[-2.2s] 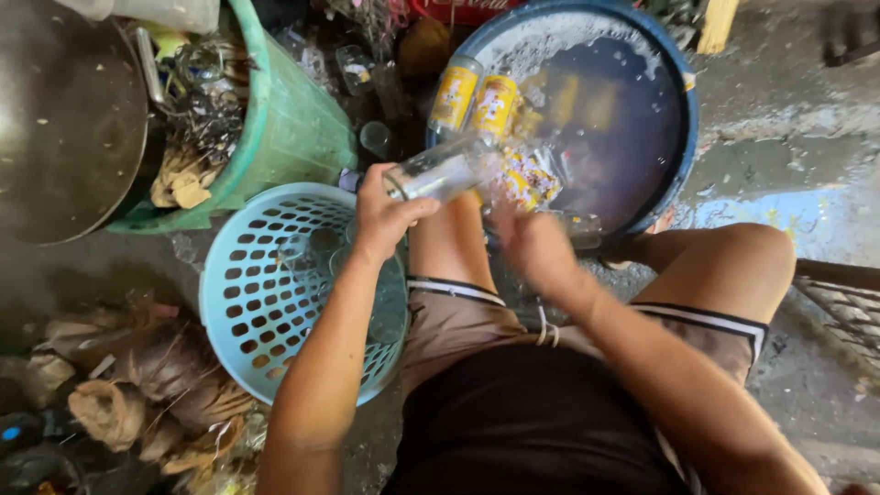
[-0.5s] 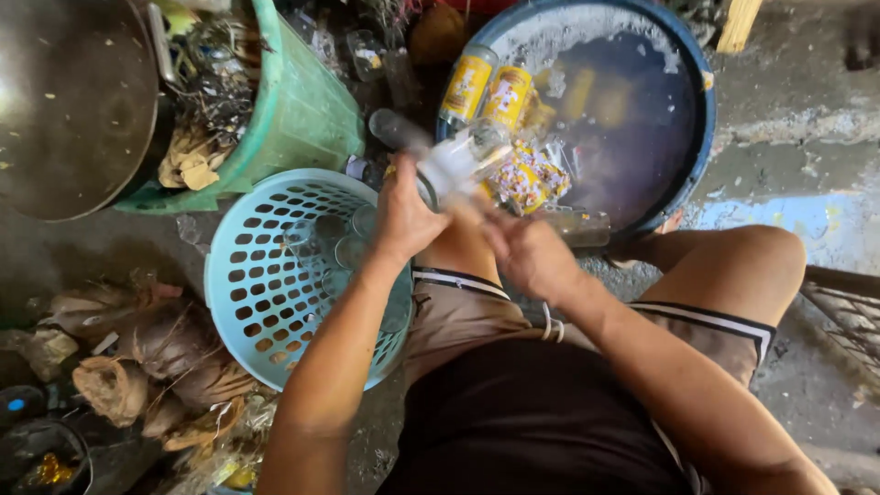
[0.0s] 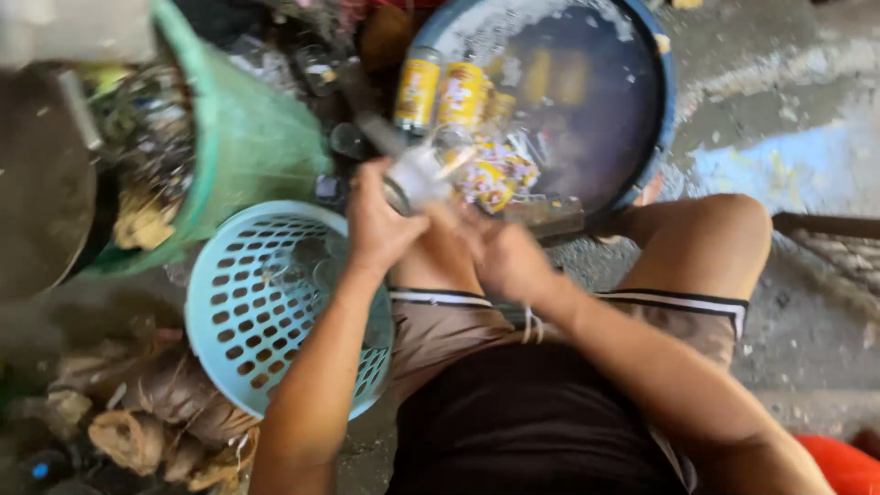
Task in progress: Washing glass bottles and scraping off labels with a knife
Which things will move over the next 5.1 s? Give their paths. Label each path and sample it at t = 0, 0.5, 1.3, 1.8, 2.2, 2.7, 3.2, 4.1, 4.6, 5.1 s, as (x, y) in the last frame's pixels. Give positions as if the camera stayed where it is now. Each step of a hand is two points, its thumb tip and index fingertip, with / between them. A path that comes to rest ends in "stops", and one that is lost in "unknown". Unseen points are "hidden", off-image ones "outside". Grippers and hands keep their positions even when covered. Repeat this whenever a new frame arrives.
clear glass jar: (428, 169) (518, 102) (497, 103) (431, 163) (418, 194) (410, 202) (412, 199) stops
kitchen knife: (419, 183) (613, 166) (514, 142) (413, 175) (506, 186) (473, 182) (470, 183) (405, 211) (415, 211) (406, 205)
left hand: (423, 210)/(390, 166) (507, 122)/(510, 84) (494, 126)/(464, 93) (427, 207)/(387, 154) (404, 208)/(379, 194) (406, 225)/(360, 171) (414, 247)/(372, 190) (411, 235)/(383, 192) (423, 240)/(385, 190) (420, 241)/(382, 189)
right hand: (464, 230)/(463, 219) (598, 167)/(582, 180) (535, 171)/(525, 192) (461, 225)/(463, 217) (503, 213)/(500, 224) (490, 202)/(489, 226) (462, 203)/(474, 220) (448, 250)/(463, 249) (447, 248)/(452, 239) (442, 248)/(438, 223)

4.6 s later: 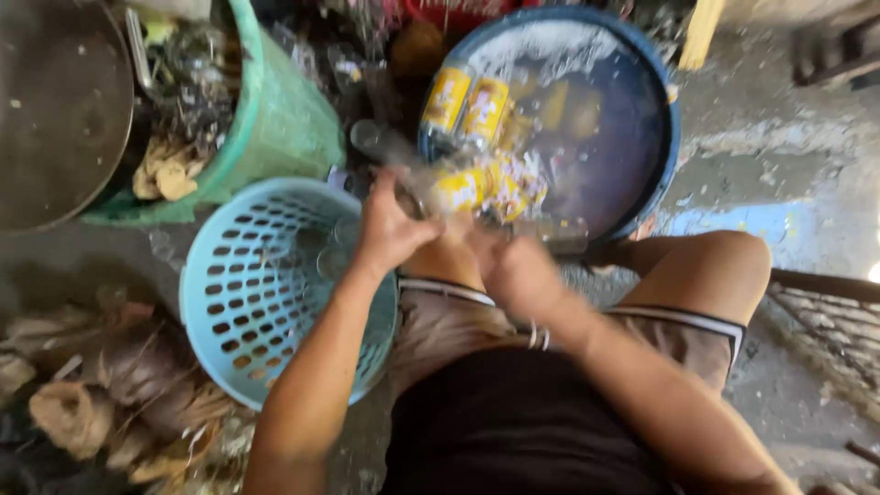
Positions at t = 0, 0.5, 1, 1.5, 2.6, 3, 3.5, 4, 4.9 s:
kitchen knife: (440, 206) (435, 198) (437, 200) (509, 173) (436, 194) (515, 176) (496, 174) (492, 178) (439, 195)
left hand: (444, 234)/(416, 182) (442, 234)/(414, 180) (439, 225)/(414, 179) (434, 230)/(404, 173) (441, 225)/(420, 171) (438, 226)/(415, 172) (437, 225)/(415, 171) (442, 215)/(416, 165) (447, 209)/(417, 169)
right hand: (467, 244)/(470, 239) (464, 243)/(461, 221) (475, 249)/(474, 225) (514, 209)/(512, 206) (464, 230)/(463, 218) (492, 223)/(496, 199) (484, 225)/(481, 219) (487, 231)/(485, 223) (485, 232)/(483, 235)

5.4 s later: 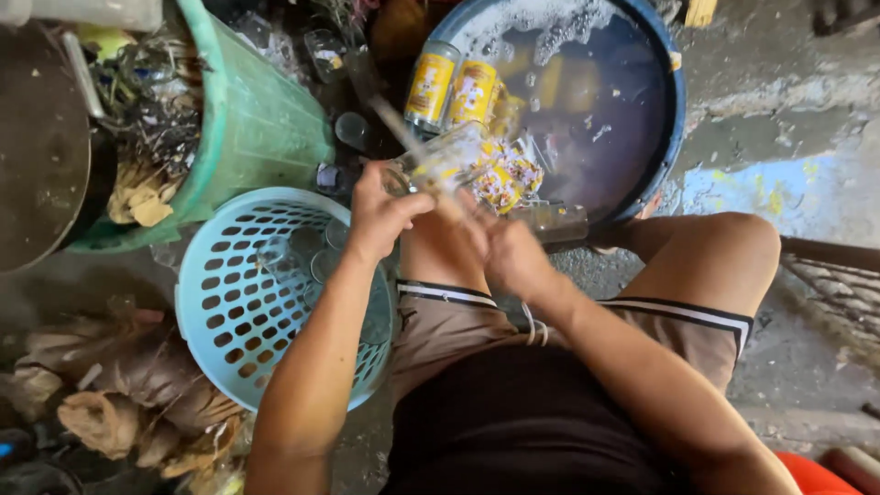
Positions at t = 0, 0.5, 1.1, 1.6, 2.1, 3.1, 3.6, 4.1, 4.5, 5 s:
clear glass jar: (440, 164) (514, 119) (545, 106) (538, 102) (434, 175) (425, 175) (425, 169) (417, 165) (425, 172) (425, 168)
kitchen knife: (437, 180) (607, 165) (622, 179) (598, 156) (491, 194) (427, 208) (418, 207) (426, 191) (467, 192) (441, 186)
left hand: (436, 200)/(404, 176) (505, 150)/(489, 112) (538, 126)/(536, 78) (523, 129)/(510, 81) (436, 210)/(397, 165) (410, 210)/(383, 179) (410, 203)/(386, 180) (411, 197)/(384, 178) (419, 212)/(387, 169) (415, 211)/(383, 172)
right hand: (479, 231)/(483, 240) (596, 177)/(584, 194) (608, 183)/(599, 192) (588, 175)/(583, 172) (490, 229)/(486, 209) (451, 243)/(446, 227) (449, 249)/(442, 226) (462, 235)/(476, 255) (469, 231)/(478, 232) (474, 239)/(469, 226)

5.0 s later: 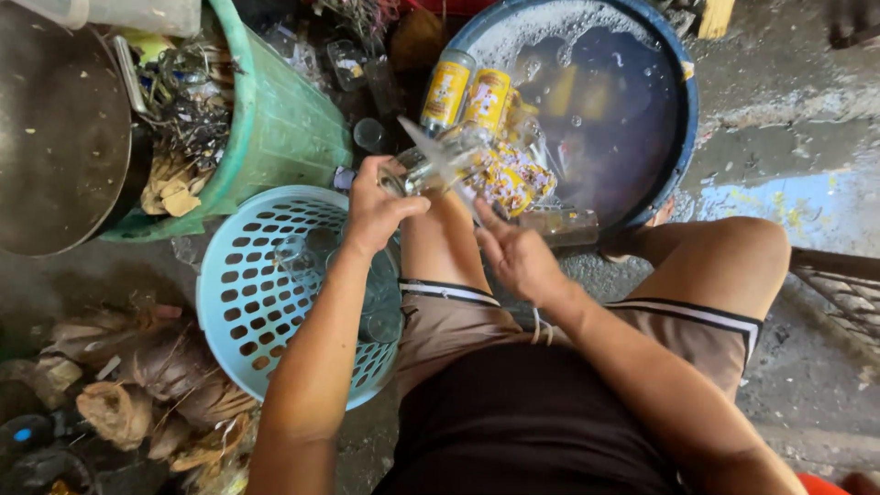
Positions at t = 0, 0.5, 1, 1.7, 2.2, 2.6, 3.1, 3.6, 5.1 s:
clear glass jar: (439, 162) (440, 173) (449, 182) (458, 178) (438, 167) (452, 164) (522, 113) (546, 98) (514, 96)
kitchen knife: (454, 179) (437, 207) (445, 192) (443, 186) (436, 200) (493, 190) (593, 149) (579, 143) (516, 169)
left hand: (428, 203)/(398, 165) (433, 218)/(404, 168) (439, 214)/(413, 169) (445, 217)/(421, 170) (438, 201)/(409, 182) (447, 197)/(421, 180) (513, 144)/(495, 102) (556, 122)/(540, 80) (479, 151)/(493, 91)
right hand: (485, 231)/(480, 219) (470, 234)/(473, 237) (483, 235)/(493, 249) (484, 231)/(492, 249) (478, 241)/(476, 232) (501, 237)/(507, 258) (588, 173)/(579, 187) (585, 163)/(571, 168) (549, 212)/(540, 203)

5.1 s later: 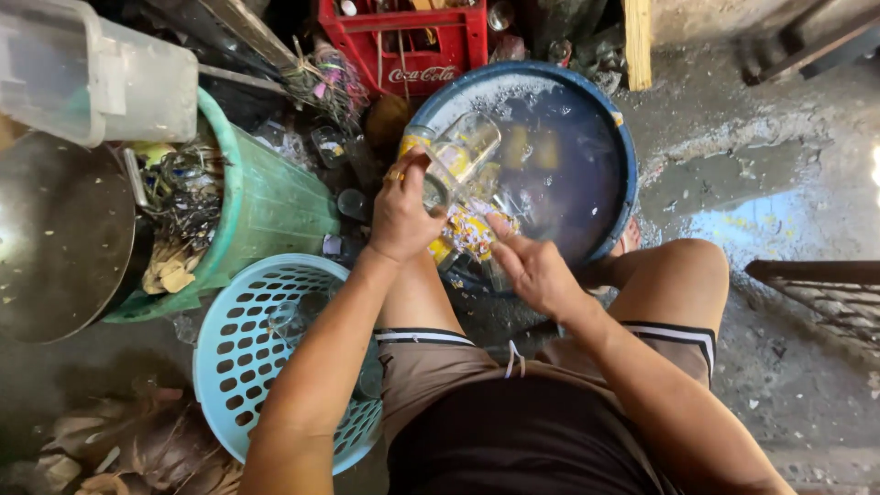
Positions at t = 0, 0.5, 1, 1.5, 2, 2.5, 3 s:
clear glass jar: (458, 155) (490, 166) (507, 155) (442, 136) (246, 366) (329, 365) (323, 368)
kitchen knife: (470, 213) (509, 186) (543, 199) (562, 206) (581, 214) (564, 241) (563, 251)
left hand: (439, 202)/(438, 153) (465, 200)/(481, 159) (501, 179)/(502, 143) (423, 164)/(420, 144) (262, 387)/(220, 363) (341, 379)/(309, 369) (335, 379)/(311, 366)
right hand: (503, 247)/(497, 240) (526, 213)/(522, 211) (550, 214)/(539, 229) (595, 229)/(593, 219) (590, 232)/(588, 245) (572, 260)/(573, 275) (572, 264)/(572, 275)

